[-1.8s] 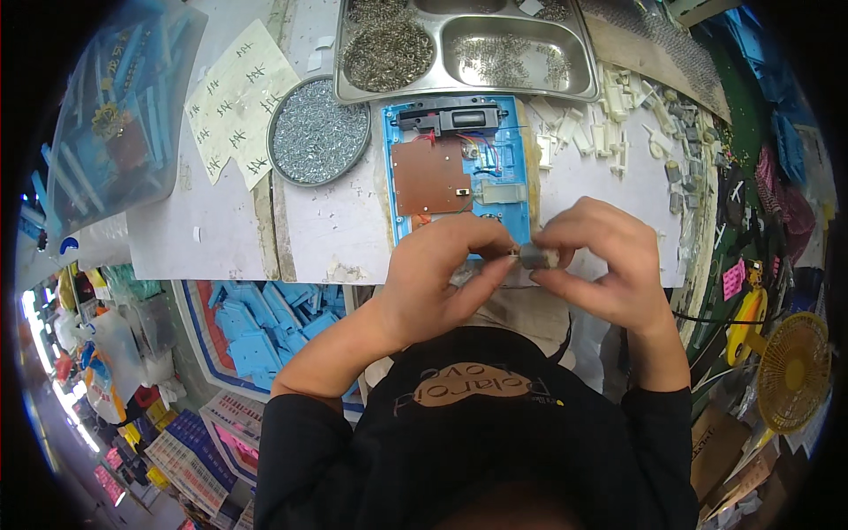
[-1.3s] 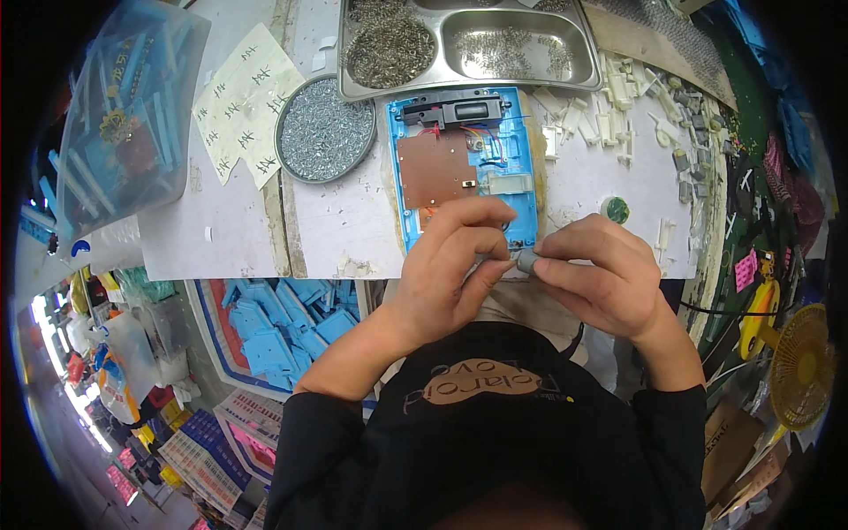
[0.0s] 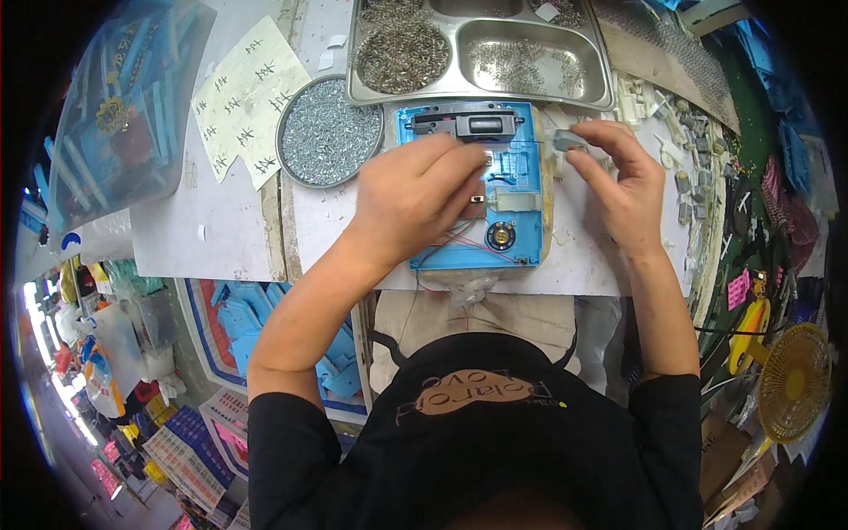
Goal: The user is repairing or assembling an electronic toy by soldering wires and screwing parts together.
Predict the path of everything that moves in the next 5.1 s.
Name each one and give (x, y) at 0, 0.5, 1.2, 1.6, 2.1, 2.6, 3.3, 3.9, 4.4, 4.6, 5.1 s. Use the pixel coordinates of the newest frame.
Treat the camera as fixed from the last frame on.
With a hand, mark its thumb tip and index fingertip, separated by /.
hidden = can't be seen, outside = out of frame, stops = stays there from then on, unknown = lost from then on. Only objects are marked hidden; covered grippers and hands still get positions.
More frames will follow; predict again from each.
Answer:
small silver motor: (568, 140) (525, 162) (500, 159) hidden hidden hidden hidden hidden hidden (521, 161) (521, 161)
bunch of thin colored wires: hidden (445, 164) (448, 168) (449, 178) (476, 149) (482, 150) (468, 166) (442, 147) (509, 153) (516, 160) hidden
left hand: (481, 175)/(484, 158) (427, 213)/(443, 192) (443, 226)/(460, 204) (418, 222)/(437, 194) (470, 163)/(470, 137) (473, 162)/(476, 148) (460, 164)/(452, 157) (410, 148)/(393, 133) (498, 165)/(503, 152) (499, 171)/(505, 162) (474, 180)/(481, 166)
right hand: (573, 156)/(576, 129) (535, 178)/(536, 148) (522, 171)/(515, 152) (481, 173)/(473, 154) (500, 160)/(501, 143) (501, 160)/(503, 147) (486, 168)/(474, 149) (498, 160)/(500, 148) (519, 145)/(518, 135) (553, 139)/(550, 125) (782, 264)/(775, 260)

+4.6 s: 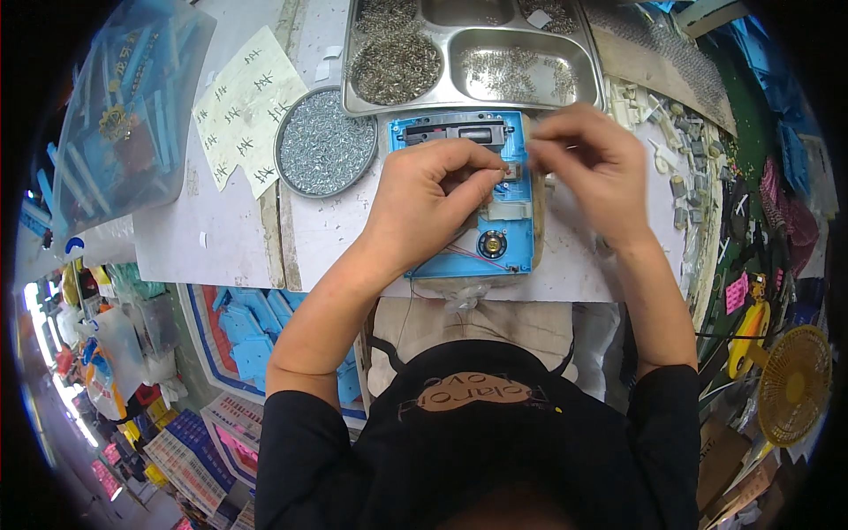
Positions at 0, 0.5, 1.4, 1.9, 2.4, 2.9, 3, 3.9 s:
black soldering iron: hidden hidden (630, 251) (607, 253) (611, 253) (620, 249) (622, 249) (618, 237)
left hand: (490, 180)/(496, 171) (465, 190)/(471, 176) (488, 186)/(494, 175) (490, 187)/(496, 176) (491, 188)/(497, 177) (488, 187)/(498, 173) (478, 182)/(490, 168) (476, 175)/(485, 160)
right hand: (543, 147)/(539, 133) (782, 265)/(775, 261) (623, 266)/(633, 236) (585, 250)/(595, 225) (591, 252)/(601, 227) (604, 250)/(617, 224) (607, 249)/(619, 223) (604, 240)/(616, 212)

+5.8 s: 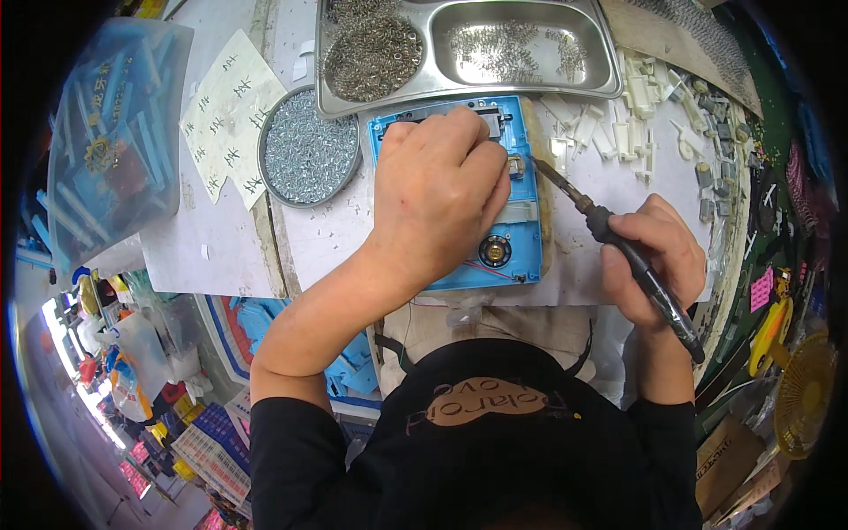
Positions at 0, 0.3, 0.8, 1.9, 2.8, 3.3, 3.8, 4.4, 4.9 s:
black soldering iron: (623, 249) (621, 253) (625, 249) (630, 249) (641, 244) (526, 157) (514, 150) (510, 144) (497, 181)
left hand: (493, 170)/(498, 159) (494, 171)/(497, 158) (494, 171)/(497, 158) (493, 171)/(498, 159) (447, 169)/(450, 157) (457, 163)/(456, 149) (451, 167)/(449, 151) (455, 167)/(453, 160) (450, 157)/(441, 156)
right hand: (602, 244)/(617, 218) (598, 247)/(613, 224) (604, 246)/(620, 219) (612, 247)/(628, 221) (620, 240)/(640, 210) (494, 176)/(484, 102) (481, 154)/(469, 93) (476, 154)/(459, 87) (487, 188)/(462, 139)

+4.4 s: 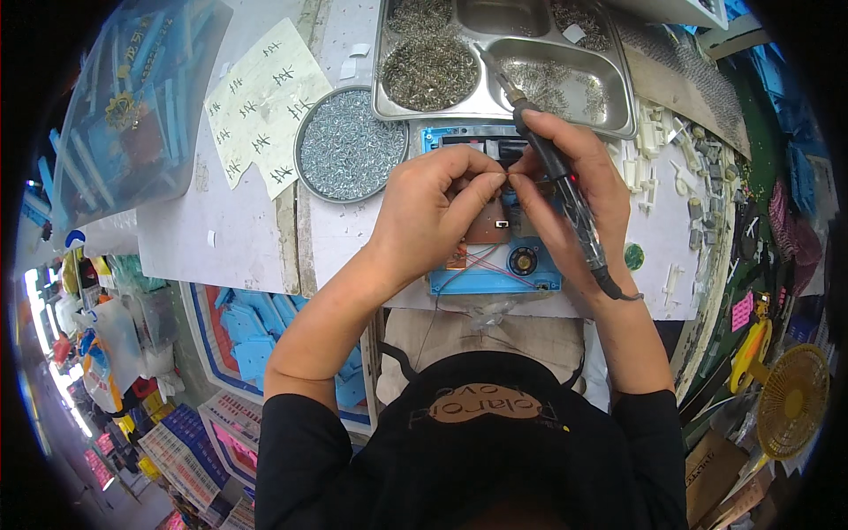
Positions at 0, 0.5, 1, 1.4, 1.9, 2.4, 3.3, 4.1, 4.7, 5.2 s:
black soldering iron: (555, 168) (537, 199) (616, 256) (586, 251) (592, 255) (601, 254) (589, 241) (603, 252) (624, 249) (651, 257)
bunch of thin colored wires: (507, 175) (502, 173) (498, 171) (497, 168) (493, 169) stops
left hand: (497, 183)/(494, 177) (492, 174)/(485, 172) (492, 179)/(482, 179) (490, 174)/(482, 175) (490, 175)/(482, 175) (489, 174)/(482, 173) (486, 175)/(478, 172) (485, 173)/(476, 170) (485, 174)/(476, 175) (527, 223)/(539, 209)
right hand: (521, 174)/(526, 115) (522, 205)/(519, 159) (591, 254)/(607, 221) (564, 245)/(574, 219) (572, 252)/(576, 231) (581, 251)/(587, 224) (574, 237)/(571, 209) (585, 248)/(589, 219) (604, 248)/(617, 220) (639, 256)/(653, 226)

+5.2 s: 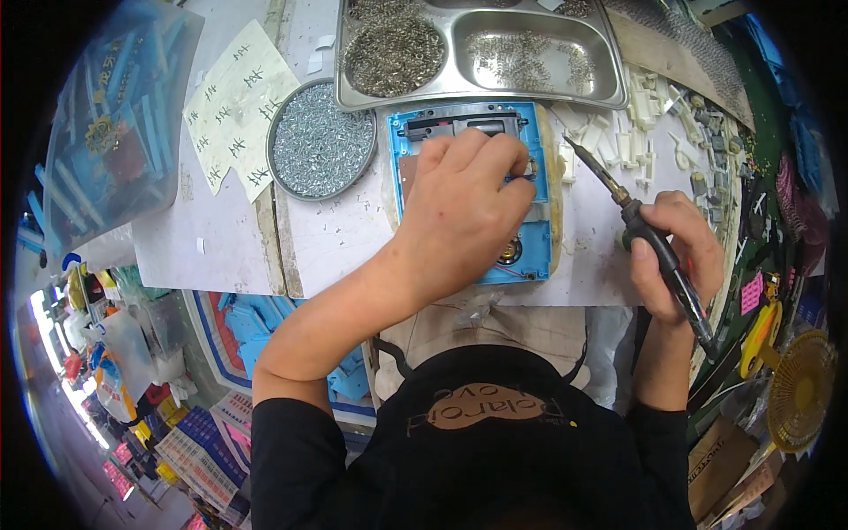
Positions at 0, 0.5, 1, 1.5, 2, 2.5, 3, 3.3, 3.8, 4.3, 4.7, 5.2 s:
black soldering iron: (649, 240) (554, 177) (563, 179) (624, 181) (643, 288) (609, 282) (618, 279) (643, 284) (628, 284) (627, 286) (625, 287) (804, 314)
left hand: (511, 207)/(522, 191) (501, 201)/(498, 189) (498, 210)/(502, 194) (505, 202)/(511, 188) (487, 228)/(497, 216) (482, 234)/(497, 223) (482, 236)/(496, 223) (487, 232)/(497, 221) (487, 233)/(499, 224) (485, 236)/(499, 222) (485, 235)/(499, 224) (468, 238)/(485, 216)
right hand: (636, 238)/(651, 204) (531, 197)/(532, 138) (546, 199)/(541, 138) (594, 194)/(618, 142) (629, 291)/(634, 257) (593, 287)/(591, 263) (604, 283)/(603, 258) (626, 286)/(632, 255) (612, 287)/(615, 260) unknown

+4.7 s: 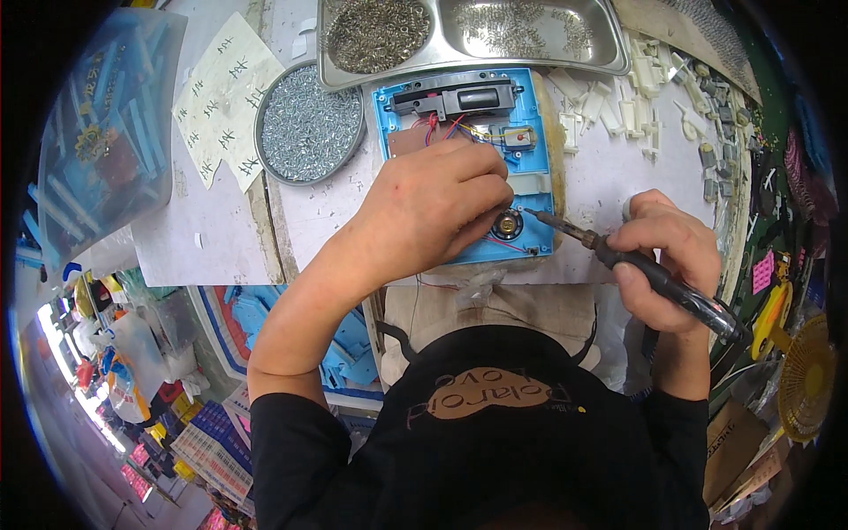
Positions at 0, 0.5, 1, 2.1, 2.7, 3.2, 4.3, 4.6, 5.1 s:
black soldering iron: (636, 264) (815, 298) hidden hidden hidden hidden hidden hidden hidden
blue plastic cover panel: hidden hidden hidden hidden hidden hidden hidden (472, 132) (494, 160)
left hand: (485, 211)/(499, 198) (468, 215)/(484, 191) (468, 213)/(487, 188) (498, 181)/(508, 146) (486, 157)/(497, 129) (487, 137)/(477, 105) (473, 109)/(451, 91) (313, 47)/(430, 76) (468, 180)/(393, 91)
right hand: (617, 268)/(619, 240) (822, 296)/(821, 287) (800, 243)/(798, 226) (538, 135)/(555, 133) (530, 151)/(551, 148) unknown

